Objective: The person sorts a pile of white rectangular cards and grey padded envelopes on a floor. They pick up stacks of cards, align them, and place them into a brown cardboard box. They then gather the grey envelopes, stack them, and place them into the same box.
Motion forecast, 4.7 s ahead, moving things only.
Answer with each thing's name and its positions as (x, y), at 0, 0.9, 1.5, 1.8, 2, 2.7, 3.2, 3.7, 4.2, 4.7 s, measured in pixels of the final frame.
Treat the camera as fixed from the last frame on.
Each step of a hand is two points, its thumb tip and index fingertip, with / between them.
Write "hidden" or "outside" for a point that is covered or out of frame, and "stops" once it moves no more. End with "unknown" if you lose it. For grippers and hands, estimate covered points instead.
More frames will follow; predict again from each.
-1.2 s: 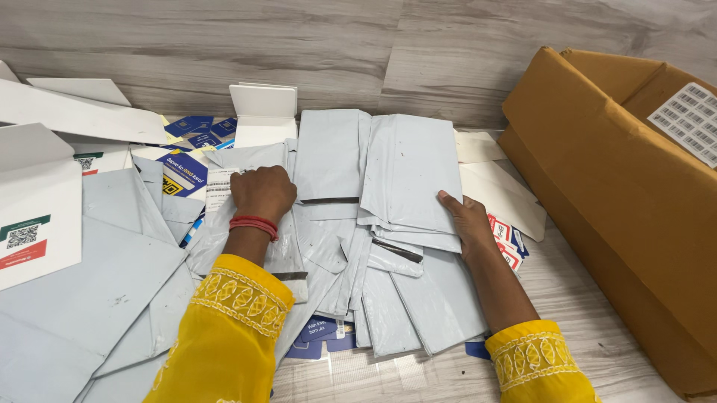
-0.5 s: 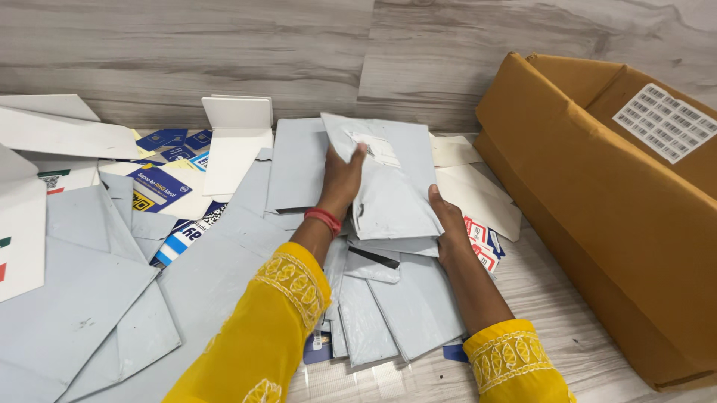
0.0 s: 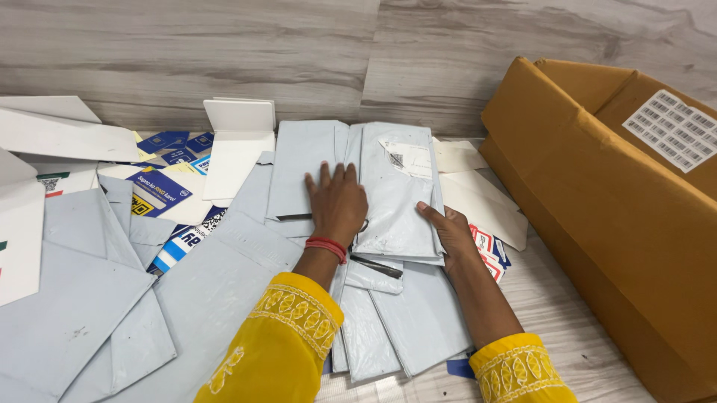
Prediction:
stack of grey envelopes: (398, 196) (426, 188) (418, 193) (411, 188) (409, 185) (401, 192) (412, 192) (411, 192) (402, 193) (403, 193)
grey envelope with white label: (399, 193) (431, 186) (422, 189) hidden hidden hidden hidden hidden hidden hidden
grey envelope with black strip: (305, 168) (315, 164) (377, 127) (406, 181) (404, 179) (397, 186) (407, 187) (407, 183) (398, 188) hidden
long grey envelope: hidden hidden hidden hidden hidden (247, 336) (335, 233) (330, 226) (356, 187) (394, 178)
left hand: (363, 187)/(349, 165) (338, 181)/(310, 165) (340, 144)/(342, 118) (397, 202)/(373, 175) (396, 204)/(373, 178) (298, 272)/(300, 261) (374, 98)/(361, 71) (359, 257)/(341, 222) (355, 165)/(348, 165) (382, 180)/(349, 159)
right hand: (419, 206)/(417, 209) (448, 200)/(447, 206) (437, 195)/(431, 200) (437, 197)/(431, 204) (431, 200)/(427, 204) (424, 205)/(423, 203) (423, 204)/(421, 202) (424, 204)/(422, 205) stops

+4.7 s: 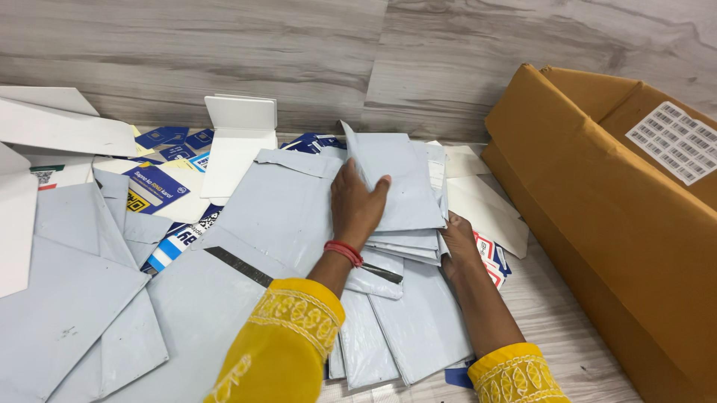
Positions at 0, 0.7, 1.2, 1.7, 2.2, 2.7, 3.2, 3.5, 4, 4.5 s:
stack of grey envelopes: (403, 196) (430, 126) (462, 113) (520, 136) (499, 127) (461, 137) (678, 69) hidden hidden hidden
long grey envelope: (394, 181) (416, 120) hidden hidden hidden hidden hidden hidden hidden hidden
left hand: (383, 182)/(350, 160) (401, 178)/(378, 167) (404, 186)/(381, 155) (423, 198)/(404, 183) (409, 184)/(386, 185) (399, 168)/(395, 166) (652, 90)/(606, 38) (621, 132)/(576, 100) (397, 177)/(375, 157) (348, 209)/(331, 184)
right hand: (427, 213)/(425, 210) (486, 192)/(459, 182) (436, 212)/(446, 189) (425, 229)/(440, 197) (422, 218)/(438, 197) (475, 189)/(475, 187) outside/(687, 99) (650, 110)/(659, 115) (457, 173)/(467, 154) (359, 228)/(360, 215)

